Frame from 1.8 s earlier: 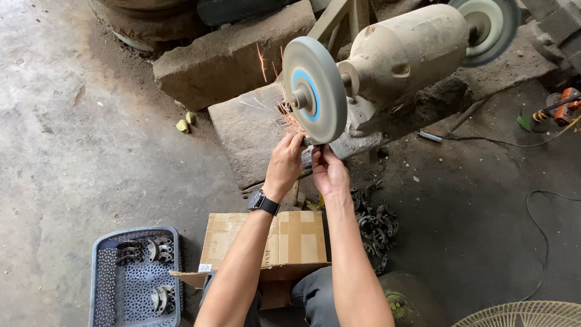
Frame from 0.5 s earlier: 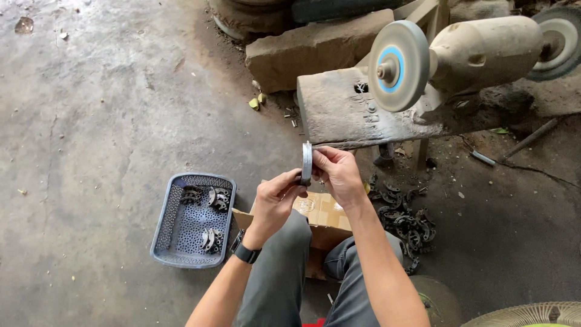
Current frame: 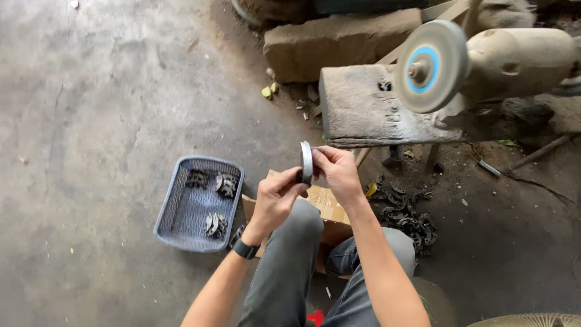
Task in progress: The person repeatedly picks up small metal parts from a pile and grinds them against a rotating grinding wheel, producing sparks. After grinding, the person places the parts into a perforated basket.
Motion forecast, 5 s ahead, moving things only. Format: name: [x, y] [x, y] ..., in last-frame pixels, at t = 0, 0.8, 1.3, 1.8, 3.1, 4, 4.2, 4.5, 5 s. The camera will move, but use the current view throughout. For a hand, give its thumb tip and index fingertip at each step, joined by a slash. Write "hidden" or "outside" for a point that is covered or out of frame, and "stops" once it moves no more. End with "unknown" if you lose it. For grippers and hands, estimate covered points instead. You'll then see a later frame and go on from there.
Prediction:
curved metal part: [307, 162] [213, 178] [216, 177] hidden [193, 187] stops
curved metal part: hidden hidden hidden hidden [399, 199] [373, 126] [373, 125] [367, 121] [366, 121]
left hand: [304, 187]/[306, 170] [218, 187]/[216, 183] [216, 187]/[217, 185] [311, 148]/[314, 138] [380, 202]/[379, 196] [363, 129]/[364, 126] [365, 125]/[364, 120] [363, 121]/[362, 115] [362, 121]/[362, 116]
right hand: [313, 152]/[307, 155] [235, 145]/[234, 142] [242, 147]/[241, 146] [321, 156]/[321, 158] [393, 201]/[402, 202] [381, 132]/[379, 129] stops

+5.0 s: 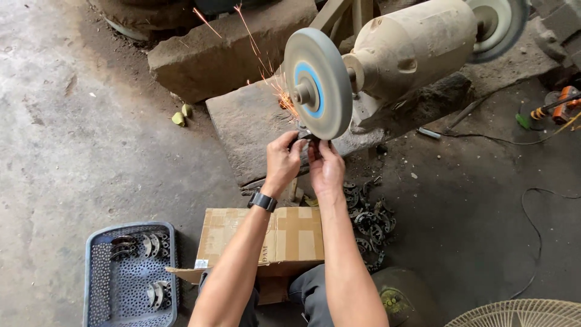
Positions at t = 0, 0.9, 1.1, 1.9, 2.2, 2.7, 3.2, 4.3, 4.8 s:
curved metal part: [308, 135] [310, 143] [305, 138] [307, 147] [309, 144] [312, 143] [287, 138] [300, 135] [296, 133]
left hand: [302, 141]/[300, 133] [307, 144]/[304, 135] [299, 143]/[296, 136] [302, 151]/[300, 143] [305, 150]/[302, 143] [309, 146]/[305, 138] [274, 150]/[272, 140] [292, 147]/[289, 142] [286, 145]/[284, 140]
right hand: [325, 140]/[322, 133] [330, 140]/[328, 133] [322, 140]/[321, 133] [324, 142]/[321, 135] [326, 142]/[324, 138] [331, 140]/[329, 135] [298, 141]/[294, 135] [312, 135]/[309, 131] [307, 133]/[304, 129]

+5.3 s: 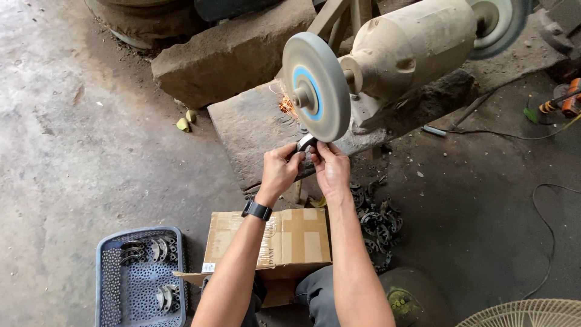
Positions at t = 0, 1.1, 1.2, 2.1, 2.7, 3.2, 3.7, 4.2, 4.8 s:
left hand: [300, 153]/[301, 146] [292, 149]/[291, 141] [287, 151]/[286, 141] [296, 150]/[296, 139] [282, 151]/[282, 142] [293, 150]/[292, 143] [296, 149]/[296, 142] [301, 147]/[299, 140] [288, 152]/[287, 141]
right hand: [322, 142]/[319, 137] [315, 138]/[311, 136] [310, 140]/[305, 135] [320, 141]/[315, 137] [307, 143]/[302, 141] [316, 140]/[310, 139] [320, 141]/[316, 138] [325, 142]/[323, 137] [313, 143]/[307, 140]

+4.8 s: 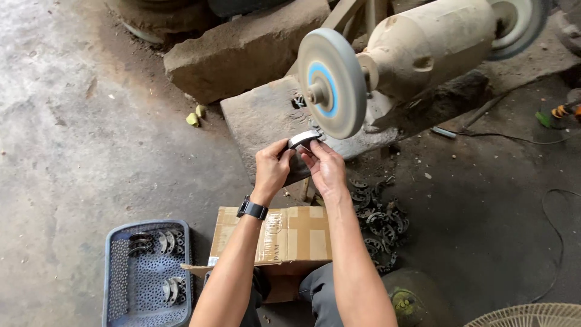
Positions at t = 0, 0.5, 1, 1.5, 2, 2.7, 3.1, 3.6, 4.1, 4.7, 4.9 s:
curved metal part: [303, 138] [306, 135] [305, 136] [306, 137] [305, 134] [301, 139] [326, 146] [325, 145] [328, 146] [320, 139] [331, 145]
left hand: [291, 151]/[290, 139] [296, 148]/[295, 139] [298, 146]/[297, 138] [297, 148]/[295, 138] [294, 147]/[293, 137] [287, 151]/[285, 141] [324, 151]/[323, 156] [325, 150]/[324, 153] [327, 151]/[328, 149] [310, 151]/[309, 142] [332, 147]/[333, 145]
right hand: [315, 141]/[309, 138] [318, 138]/[313, 136] [320, 140]/[317, 137] [320, 141]/[315, 138] [318, 139]/[312, 137] [313, 144]/[310, 138] [346, 139]/[341, 134] [343, 137]/[341, 133] [346, 137]/[344, 134] [336, 139]/[331, 136] [356, 136]/[349, 132]

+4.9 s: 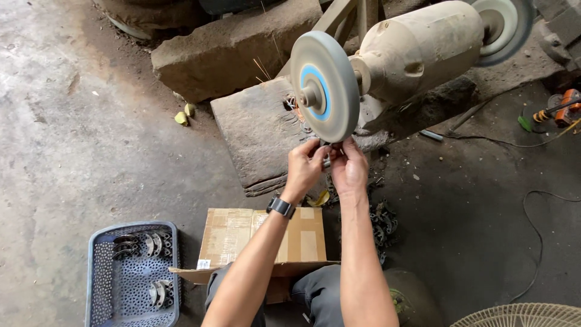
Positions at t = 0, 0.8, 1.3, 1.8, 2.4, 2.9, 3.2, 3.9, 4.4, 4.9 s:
curved metal part: [326, 145] [323, 142] [317, 140] [311, 135] [307, 134] [307, 134] [310, 136] [316, 143] [317, 143] [300, 139]
left hand: [327, 147]/[328, 145] [322, 148]/[324, 145] [314, 150]/[317, 146] [301, 143]/[299, 135] [300, 138]/[298, 132] [300, 140]/[300, 133] [306, 143]/[305, 134] [310, 146]/[309, 140] [312, 148]/[312, 143] [287, 152]/[286, 144]
right hand: [350, 137]/[344, 133] [343, 137]/[338, 132] [332, 135]/[329, 132] [324, 139]/[319, 136] [323, 138]/[318, 135] [322, 139]/[317, 137] [328, 138]/[324, 134] [333, 139]/[329, 135] [334, 140]/[330, 137] [309, 143]/[305, 137]

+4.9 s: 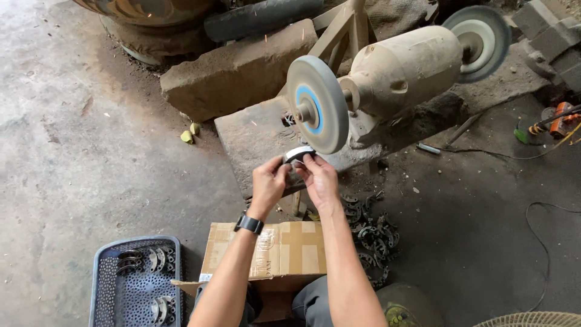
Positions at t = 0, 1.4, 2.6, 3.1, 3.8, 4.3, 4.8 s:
curved metal part: [299, 153] [293, 151] [299, 147] [300, 150] [299, 149] [292, 153] [316, 157]
left hand: [286, 165]/[285, 157] [281, 162]/[280, 154] [289, 159]/[288, 154] [289, 161]/[289, 153] [291, 158]/[290, 150] [280, 163]/[278, 152] [313, 162]/[312, 167]
right hand: [308, 156]/[304, 151] [304, 154]/[299, 151] [310, 152]/[306, 151] [311, 154]/[307, 152] [313, 154]/[310, 151] [305, 157]/[300, 152] [334, 150]/[330, 147]

